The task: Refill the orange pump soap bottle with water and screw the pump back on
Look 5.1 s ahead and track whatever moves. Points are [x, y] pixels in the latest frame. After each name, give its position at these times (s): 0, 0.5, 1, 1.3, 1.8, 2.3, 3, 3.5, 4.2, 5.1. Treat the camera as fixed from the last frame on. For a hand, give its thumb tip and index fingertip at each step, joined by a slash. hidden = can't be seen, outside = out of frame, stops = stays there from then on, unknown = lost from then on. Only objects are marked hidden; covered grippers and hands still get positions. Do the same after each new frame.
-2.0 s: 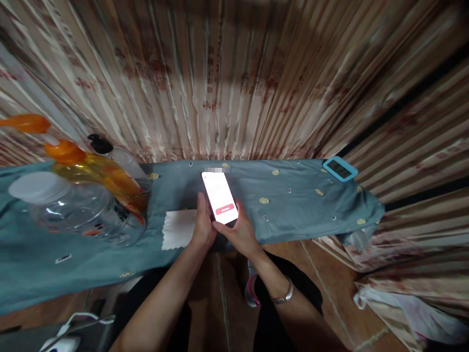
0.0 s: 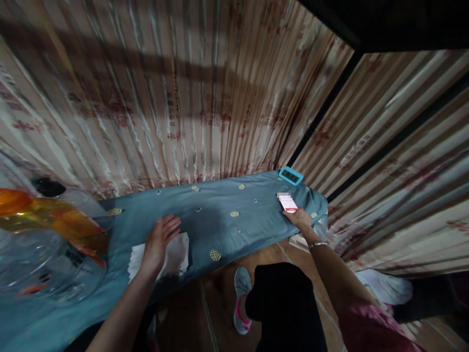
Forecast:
clear plastic water bottle: [48, 269] [48, 269] [48, 269] [48, 269] [48, 269] [37, 271] [62, 271] [62, 275] [61, 270] [65, 270]
white bottle cap: outside outside outside outside outside outside [9, 250] outside outside outside
left hand: [160, 215]/[174, 217] [162, 212]/[175, 214] [171, 235]/[172, 228] [184, 273]/[185, 255] [170, 319]/[150, 295] [59, 261]/outside [77, 265]/[9, 260] [80, 265]/[16, 260] [86, 263]/[18, 260] [85, 263]/[17, 258]
right hand: [282, 211]/[297, 211] [286, 208]/[303, 205] [261, 269]/[262, 258] [235, 264]/[237, 254] [243, 247]/[245, 242] [245, 249]/[248, 242] [242, 244]/[243, 236] outside outside/[1, 241] outside

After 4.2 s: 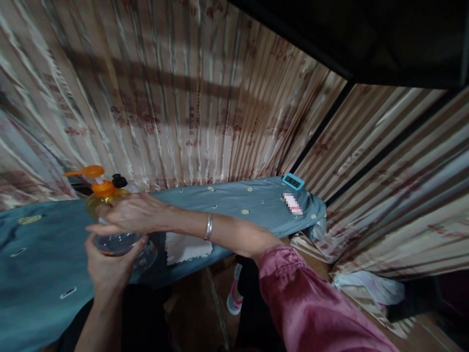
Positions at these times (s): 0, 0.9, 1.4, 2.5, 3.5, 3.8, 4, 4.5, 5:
white bottle cap: [105, 214] [107, 217] [106, 220] [229, 218] stops
orange soap bottle: [99, 202] [99, 202] [99, 202] [99, 202] [99, 202] [99, 202] [112, 209] [125, 207] [177, 202]
orange pump with tube: [98, 180] [98, 180] [98, 180] [98, 180] [98, 180] [98, 180] [98, 183] [116, 179] [178, 168]
left hand: [147, 236]/[100, 231] [146, 236]/[99, 230] [144, 237]/[105, 229] [144, 237]/[104, 229] [143, 238]/[103, 229] [143, 239]/[97, 229] [144, 239]/[95, 229] [146, 240]/[94, 230] [145, 255]/[58, 250]
right hand: [90, 232]/[106, 212] [87, 228]/[103, 208] [99, 237]/[107, 214] [227, 219]/[230, 212] [172, 213]/[172, 202] [128, 200]/[132, 187] [95, 200]/[108, 184] [106, 193]/[116, 189] [171, 180]/[178, 180]

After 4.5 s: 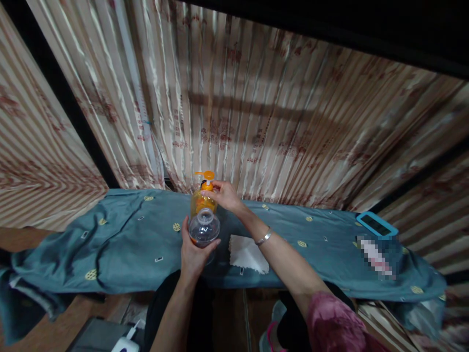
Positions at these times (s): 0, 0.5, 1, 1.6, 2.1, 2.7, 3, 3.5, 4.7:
orange soap bottle: [203, 203] [245, 212] [255, 230] [256, 229] [255, 229] [254, 228] stops
orange pump with tube: [208, 182] [256, 183] [263, 208] [264, 206] [263, 207] [264, 208] [263, 208] [263, 207] [279, 190]
left hand: [217, 237]/[186, 216] [218, 251]/[174, 225] [261, 242]/[239, 211] [260, 237]/[244, 213] [260, 237]/[242, 213] stops
right hand: [200, 191]/[204, 189] [247, 191]/[250, 192] [254, 218]/[257, 217] [252, 215]/[256, 214] [254, 215]/[261, 209] [257, 219]/[256, 207] [256, 217]/[258, 209] [257, 217]/[255, 208] [265, 204]/[266, 197]

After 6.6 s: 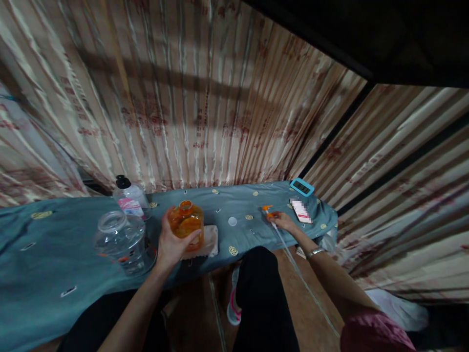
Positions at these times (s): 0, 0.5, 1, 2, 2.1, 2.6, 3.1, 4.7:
clear plastic water bottle: [123, 242] [123, 242] [123, 242] [123, 249] [128, 261] [213, 293] hidden [239, 250]
orange pump with tube: [271, 217] [261, 216] stops
left hand: [197, 227]/[174, 207] [196, 231]/[163, 205] [198, 236]/[170, 212] [142, 247]/[103, 232] [147, 259]/[110, 239] [230, 330]/[200, 252] [189, 237]/[151, 203] [201, 231]/[191, 212]
right hand: [268, 217]/[269, 218] [262, 222]/[265, 216] [236, 230]/[241, 216] [203, 326]/[201, 300] [201, 327]/[199, 302] [242, 297]/[216, 303] unknown

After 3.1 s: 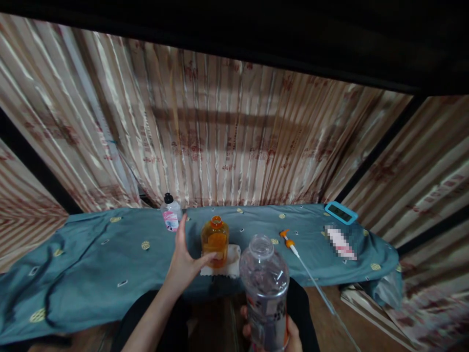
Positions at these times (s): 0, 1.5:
left hand: [214, 251]/[188, 217] [225, 247]/[217, 228]

